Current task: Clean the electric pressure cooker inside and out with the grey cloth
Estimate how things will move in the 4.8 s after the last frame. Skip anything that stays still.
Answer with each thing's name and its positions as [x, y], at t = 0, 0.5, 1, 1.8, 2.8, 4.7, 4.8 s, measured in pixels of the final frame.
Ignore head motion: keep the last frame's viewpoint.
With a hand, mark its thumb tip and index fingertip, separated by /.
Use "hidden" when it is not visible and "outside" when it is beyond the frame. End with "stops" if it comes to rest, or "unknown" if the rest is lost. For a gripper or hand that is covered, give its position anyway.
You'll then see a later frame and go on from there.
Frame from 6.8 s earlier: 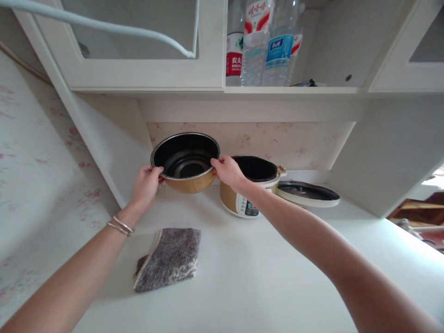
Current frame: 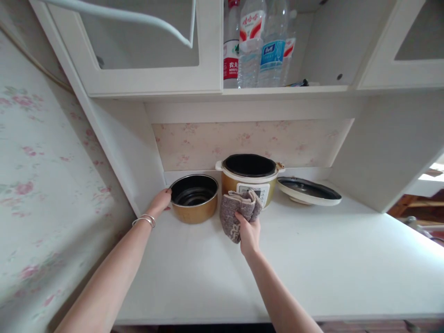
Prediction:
grey cloth with cream edging: [239, 212] [221, 207] [222, 207] [222, 207] stops
left hand: [172, 190]/[173, 192] [173, 195]/[175, 189] [186, 215]/[181, 205] [187, 202]/[189, 197] [190, 205]/[192, 201] [186, 203]/[187, 203] [193, 206]/[195, 204]
right hand: [237, 212]/[244, 204] [215, 214]/[222, 201] [217, 218]/[220, 205] [215, 220]/[218, 205] stops

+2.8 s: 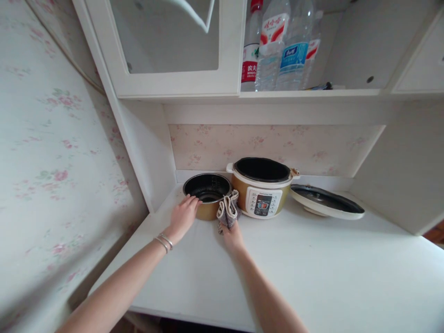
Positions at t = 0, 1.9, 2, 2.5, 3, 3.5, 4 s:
grey cloth with cream edging: [228, 211] [227, 210] [227, 210] [227, 209] [221, 214] [205, 232] [249, 205]
left hand: [200, 204]/[202, 200] [196, 201]/[197, 201] [202, 205]/[204, 203] [187, 197]/[190, 195] [199, 202]/[202, 205] [199, 200]/[199, 203] [261, 228]/[251, 207]
right hand: [222, 223]/[225, 206] [221, 223]/[224, 207] [221, 223]/[224, 207] [221, 223]/[224, 207] [220, 234]/[220, 212] [212, 234]/[209, 220] [265, 214]/[247, 205]

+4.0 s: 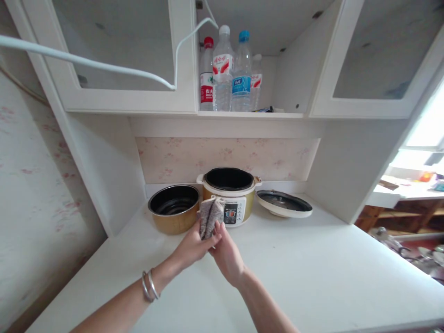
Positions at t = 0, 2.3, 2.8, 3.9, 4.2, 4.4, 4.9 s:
grey cloth with cream edging: [211, 216] [221, 182] [243, 175] [228, 183] [227, 184] [243, 178] [249, 177]
left hand: [220, 237]/[215, 217] [238, 187]/[237, 186] [248, 180]/[249, 179] [229, 183]/[230, 183] [239, 187]/[239, 187] [248, 175]/[249, 178] [246, 189]/[247, 189]
right hand: [223, 223]/[209, 217] [239, 238]/[234, 241] [239, 239]/[233, 242] [238, 241]/[233, 245] stops

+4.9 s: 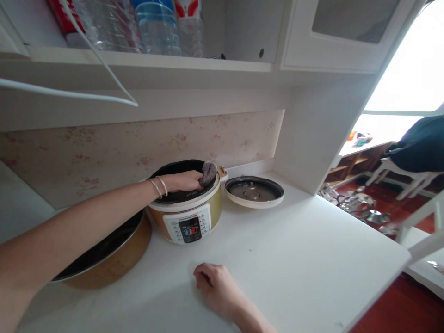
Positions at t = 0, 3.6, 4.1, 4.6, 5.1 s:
gold inner pot with black lining: [108, 251] [108, 251] [96, 249] [22, 256] [124, 154]
grey cloth with cream edging: [207, 174] outside outside stops
left hand: [204, 193]/[207, 191] outside [47, 277]/[53, 270] outside [49, 170]/[62, 163]
right hand: [201, 277]/[193, 283] [160, 284]/[157, 278] [102, 250]/[122, 226] [39, 277]/[73, 235] [146, 164]/[160, 144]

